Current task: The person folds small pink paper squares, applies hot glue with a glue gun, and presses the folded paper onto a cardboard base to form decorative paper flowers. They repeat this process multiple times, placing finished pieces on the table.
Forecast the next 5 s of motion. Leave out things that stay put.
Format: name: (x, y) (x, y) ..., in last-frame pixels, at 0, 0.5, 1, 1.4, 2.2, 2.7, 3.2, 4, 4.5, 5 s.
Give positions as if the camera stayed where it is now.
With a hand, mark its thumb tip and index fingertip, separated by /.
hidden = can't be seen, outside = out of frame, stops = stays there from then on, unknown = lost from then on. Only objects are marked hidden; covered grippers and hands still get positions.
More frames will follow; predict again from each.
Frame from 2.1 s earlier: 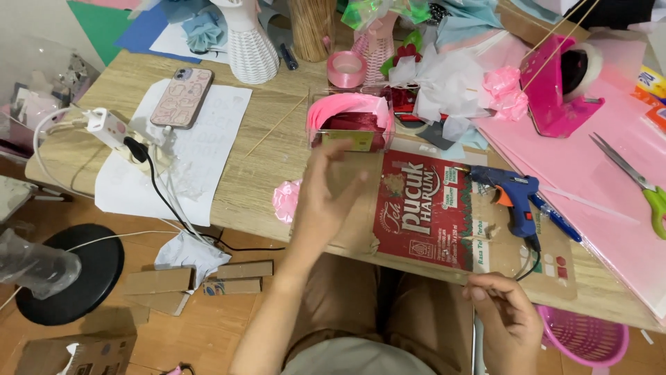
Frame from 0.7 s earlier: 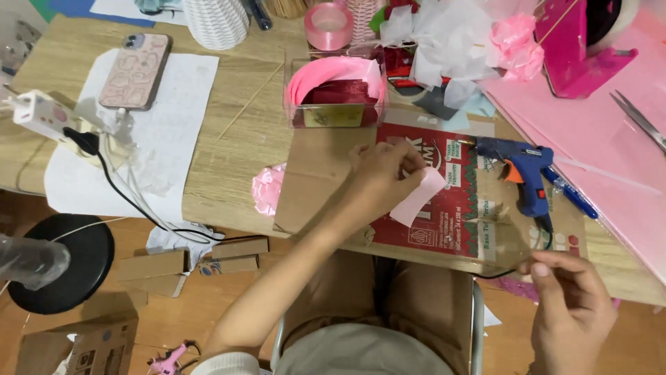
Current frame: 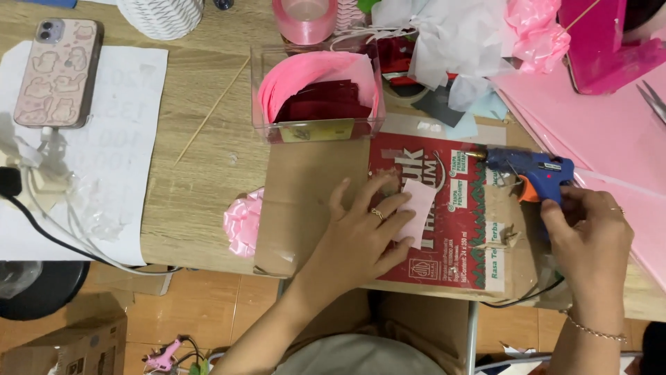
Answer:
blue hot glue gun: (539, 174) (599, 192) (523, 208) (476, 218) (478, 215) (491, 216) (493, 262) (499, 273) (513, 281) (559, 192)
small pink paper piece: (416, 213) (411, 209) (405, 201) (405, 200) (396, 194) (399, 195) (396, 196) (399, 200) stops
left hand: (409, 236)/(406, 221) (411, 228)/(401, 210) (402, 223)/(393, 207) (400, 217)/(389, 204) (392, 211)/(384, 201) (380, 211)/(388, 197) (373, 205)/(387, 198) (373, 212)/(385, 215) (374, 210)/(384, 216) (377, 216)/(388, 216)
right hand: (552, 205)/(563, 194) (623, 244)/(592, 208) unknown

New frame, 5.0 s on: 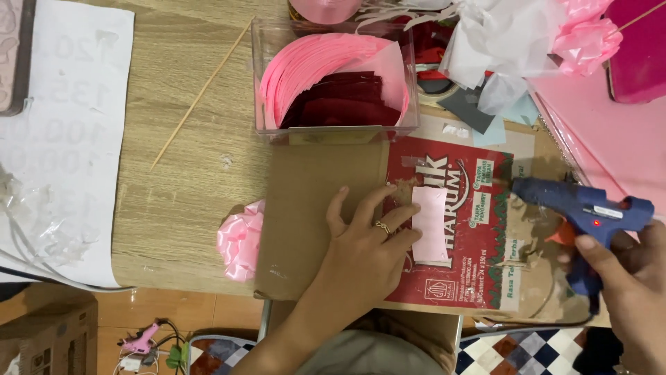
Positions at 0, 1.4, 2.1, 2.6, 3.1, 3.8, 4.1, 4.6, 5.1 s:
blue hot glue gun: (591, 217) (564, 199) stops
small pink paper piece: (430, 225) (431, 267) (417, 261) (416, 269) (411, 282) (418, 288) (418, 285) (415, 247) (418, 259)
left hand: (398, 241)/(411, 243) (422, 263)/(407, 242) (405, 257)/(411, 257) (413, 262)/(409, 256) (410, 256)/(403, 262) (422, 268)/(410, 270) (413, 263)/(402, 266) (384, 249)/(387, 255) (408, 271)/(412, 251)
right hand: (581, 239)/(606, 224) (438, 247)/(439, 240) (420, 253)/(420, 244) (421, 252)/(417, 253) (449, 250)/(412, 254) (414, 265)/(410, 243) (506, 261)/(458, 227) (439, 262)/(437, 230) (419, 262)/(413, 238)

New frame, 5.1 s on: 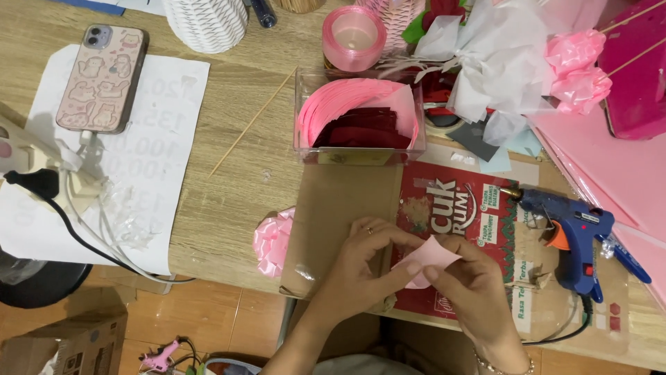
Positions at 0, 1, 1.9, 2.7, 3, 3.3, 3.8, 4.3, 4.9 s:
small pink paper piece: (428, 260) (412, 248) (411, 261) (371, 264) (245, 283) (262, 275) (261, 256) hidden hidden
left hand: (417, 264)/(420, 249) (406, 244)/(402, 249) (406, 248)/(410, 253) (363, 258)/(374, 259) (239, 284)/(204, 255) (255, 279)/(201, 240) (268, 258)/(214, 215) (226, 295)/(200, 260) (382, 275)/(376, 275)
right hand: (429, 267)/(425, 247) (434, 255)/(427, 238) (427, 248)/(424, 248) (398, 309)/(396, 288) (335, 314)/(331, 285) (338, 314)/(331, 293) (340, 318)/(328, 294) (334, 317)/(330, 292) (416, 177)/(422, 178)

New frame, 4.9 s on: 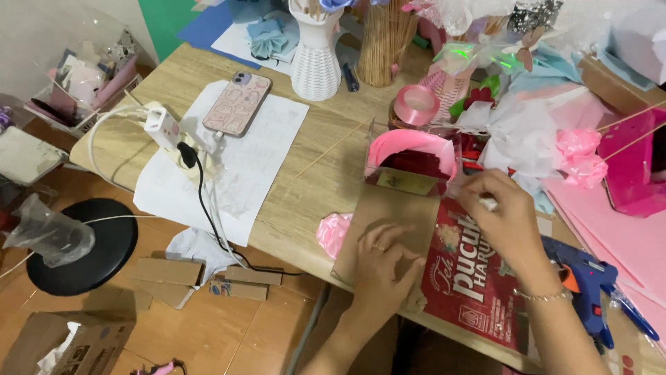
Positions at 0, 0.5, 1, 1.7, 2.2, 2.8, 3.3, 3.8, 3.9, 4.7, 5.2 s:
blue hot glue gun: (585, 276) (585, 276) (585, 276) (585, 276) (579, 265) (623, 276) (640, 346) (520, 312) (513, 308) (530, 308) (530, 306)
small pink paper piece: hidden hidden (442, 143) (483, 261) (472, 276) (465, 274) stops
left hand: (423, 259)/(416, 263) (423, 260)/(411, 265) (415, 254)/(416, 255) (428, 257)/(421, 258) (451, 283)/(462, 274) (450, 288)/(456, 275) (450, 285)/(455, 274) (449, 283)/(454, 273) (449, 283)/(454, 272) (450, 282)/(454, 272) (441, 284)/(452, 276)
right hand: (455, 193)/(459, 196) (413, 140)/(418, 142) (427, 140)/(426, 136) (482, 236)/(483, 235) (581, 285)/(579, 282) (620, 299)/(637, 294) (629, 334)/(625, 322) (511, 326)/(511, 310) (506, 322)/(508, 309) (526, 325)/(529, 315) (524, 325)/(528, 319)

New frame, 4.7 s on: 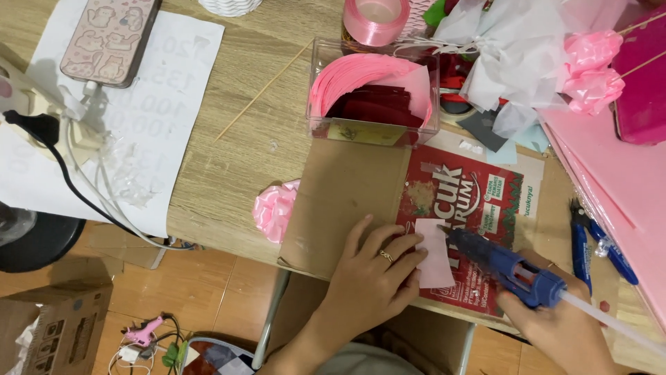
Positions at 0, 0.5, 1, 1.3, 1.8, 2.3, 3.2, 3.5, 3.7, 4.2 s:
blue hot glue gun: (510, 269) (510, 268) (512, 305) (502, 323) (499, 328) (530, 334) (596, 260) (571, 220) (570, 221) (563, 224)
small pink paper piece: (433, 253) (433, 253) (433, 253) (430, 252) (429, 252) (430, 252) (433, 257) (434, 258) (435, 260) (447, 275)
left hand: (417, 268)/(423, 254) (407, 267)/(421, 257) (405, 264)/(419, 256) (406, 264)/(418, 257) (405, 262)/(418, 257) (405, 263)/(418, 256) (404, 267)/(421, 259) (404, 268)/(421, 260) (403, 265)/(422, 259) (430, 288)/(404, 257)
right hand: (505, 294)/(509, 281) (502, 293)/(507, 284) (501, 329)/(501, 314) (496, 351)/(494, 313) (489, 352)/(489, 330) (514, 352)/(517, 340) (587, 285)/(593, 276) (580, 245)/(583, 241) (548, 251)/(553, 232) (456, 263)/(448, 257)

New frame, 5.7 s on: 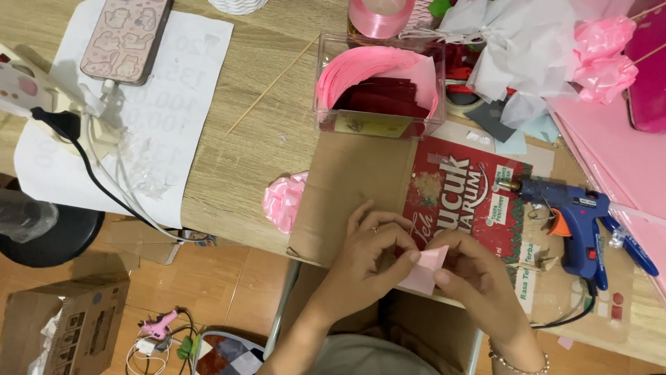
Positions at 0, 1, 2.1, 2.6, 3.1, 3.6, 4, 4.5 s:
small pink paper piece: (425, 270) (420, 283) (420, 247) (408, 237) (413, 250) (405, 257) (397, 251) (311, 234)
left hand: (420, 255)/(410, 263) (422, 263)/(412, 267) (404, 241)/(401, 249) (404, 242)/(404, 246) (410, 248)/(404, 253) (404, 243)/(408, 248) (409, 248)/(403, 251) (307, 239)/(315, 232)
right hand: (434, 268)/(424, 254) (440, 274)/(435, 243) (435, 248)/(443, 245) (426, 237)/(420, 237) (425, 245)/(421, 231) (431, 245)/(414, 241) (431, 251)/(423, 233) (346, 282)/(347, 245)

